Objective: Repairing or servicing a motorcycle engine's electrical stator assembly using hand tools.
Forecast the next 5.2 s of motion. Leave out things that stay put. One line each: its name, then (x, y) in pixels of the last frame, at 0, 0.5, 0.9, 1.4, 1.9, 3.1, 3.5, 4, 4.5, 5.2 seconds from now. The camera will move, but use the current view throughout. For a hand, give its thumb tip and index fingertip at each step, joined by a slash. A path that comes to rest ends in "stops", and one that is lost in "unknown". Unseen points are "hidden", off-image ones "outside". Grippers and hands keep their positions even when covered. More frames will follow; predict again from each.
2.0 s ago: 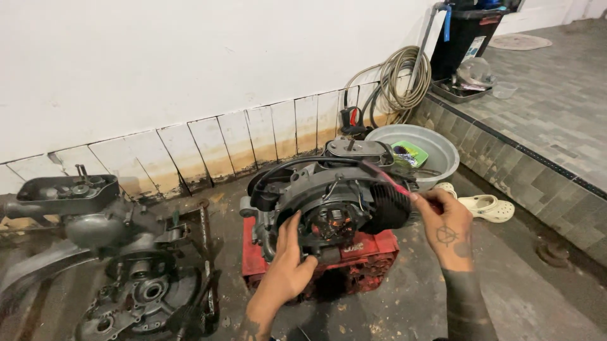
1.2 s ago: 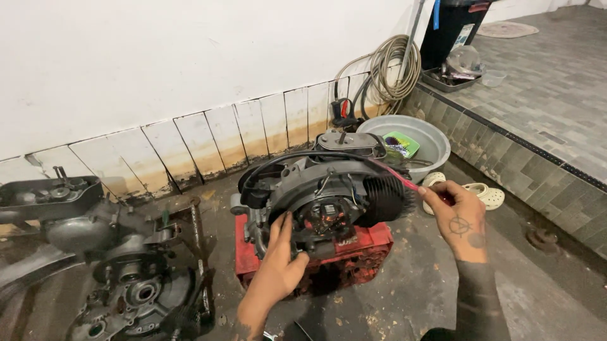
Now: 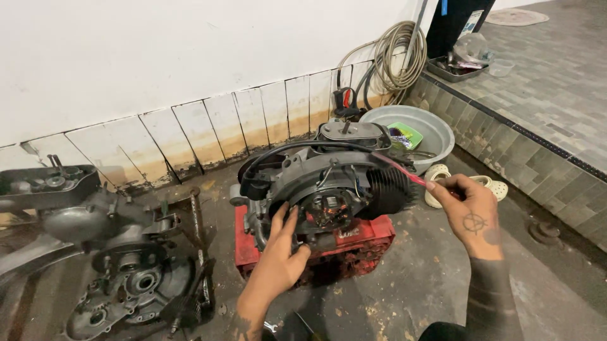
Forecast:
pink toothbrush: (415, 179) (421, 177) (417, 176) (408, 175) (409, 178) (412, 173) (405, 175) (413, 171) (387, 176) (391, 176)
right hand: (433, 186)/(439, 188) (435, 185)/(441, 188) (431, 183)/(438, 187) (422, 184)/(428, 188) (427, 186)/(432, 188) (427, 181)/(435, 186) (424, 183)/(429, 186) (425, 180)/(435, 182) (407, 185)/(414, 183) (407, 187)/(416, 188)

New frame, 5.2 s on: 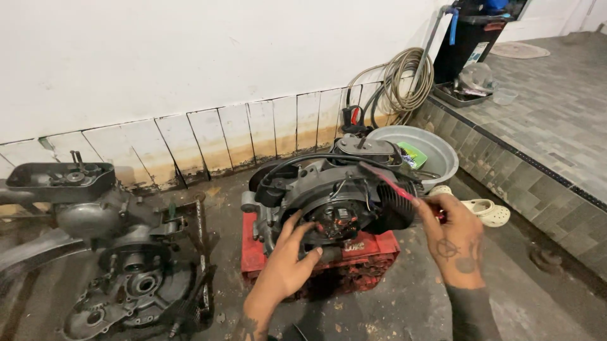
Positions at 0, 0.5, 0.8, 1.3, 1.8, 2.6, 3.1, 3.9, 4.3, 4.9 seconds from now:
pink toothbrush: (403, 193) (405, 191) (406, 193) (406, 191) (399, 194) (412, 193) (404, 195) (414, 195) stops
left hand: (318, 254)/(315, 226) (319, 255)/(316, 225) (319, 255)/(316, 226) (320, 256)/(317, 226) (319, 258)/(315, 227) (320, 259)/(315, 229) (321, 259)/(315, 229) (323, 265)/(317, 232) stops
right hand: (418, 204)/(426, 205) (419, 203)/(425, 203) (420, 205)/(427, 204) (419, 203)/(425, 202) (417, 205)/(420, 205) (425, 204)/(430, 204) (418, 205)/(423, 205) (428, 204)/(433, 206) (429, 203)/(435, 203) (432, 204)/(439, 203)

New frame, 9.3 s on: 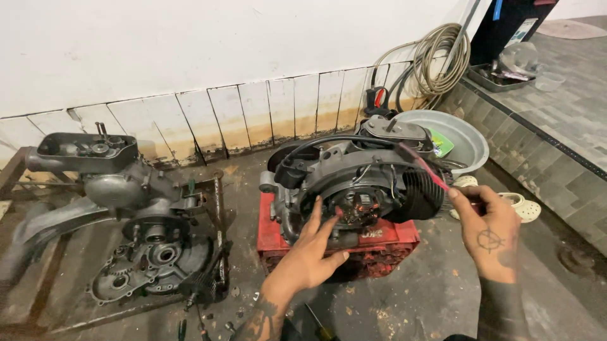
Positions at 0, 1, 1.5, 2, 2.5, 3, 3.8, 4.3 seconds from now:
pink toothbrush: (440, 183) (441, 183) (453, 181) (448, 183) (452, 182) (452, 180) (449, 185) (443, 202)
left hand: (344, 256)/(335, 216) (343, 258)/(335, 224) (342, 259)/(335, 225) (343, 259)/(335, 227) (343, 259)/(338, 226) (344, 260)/(335, 227) (344, 263)/(335, 229) (337, 244)/(328, 204)
right hand: (458, 194)/(463, 198) (458, 194)/(464, 194) (467, 193)/(473, 192) (464, 195)/(469, 193) (466, 195)/(472, 195) (466, 193)/(474, 191) (465, 196)/(472, 196) (466, 212)/(471, 210)

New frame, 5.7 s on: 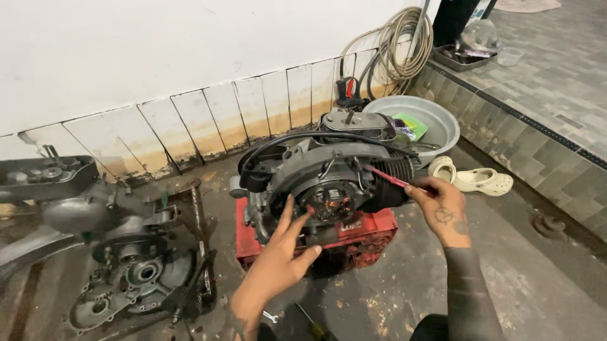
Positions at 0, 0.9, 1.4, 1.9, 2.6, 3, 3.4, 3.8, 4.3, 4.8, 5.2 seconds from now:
pink toothbrush: (398, 182) (392, 183) (394, 181) (388, 184) (376, 186) (398, 192) (407, 196) (402, 195) (406, 190) (395, 183) (392, 183)
left hand: (316, 253)/(310, 214) (319, 259)/(311, 225) (316, 260)/(311, 225) (317, 260)/(313, 224) (318, 262)/(312, 226) (317, 261)/(310, 227) stops
right hand: (407, 191)/(411, 186) (401, 191)/(405, 185) (407, 190)/(408, 188) (406, 192)/(406, 188) (393, 195)/(396, 191) (415, 202)/(415, 200) (423, 205)/(426, 204) (418, 205)/(420, 202) (419, 201)/(420, 198) (404, 192)/(408, 188) (404, 193)/(407, 187)

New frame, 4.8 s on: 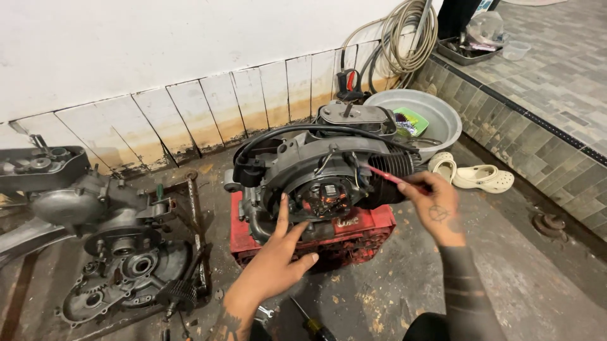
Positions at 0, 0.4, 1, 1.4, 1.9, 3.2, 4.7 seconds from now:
pink toothbrush: (393, 178) (390, 178) (396, 177) (390, 179) (383, 181) (390, 180) (380, 175)
right hand: (402, 188)/(406, 183) (402, 189)/(405, 182) (410, 188)/(411, 183) (401, 191)/(402, 186) (397, 192)/(399, 186) (401, 190)/(404, 183) (392, 184)/(397, 175)

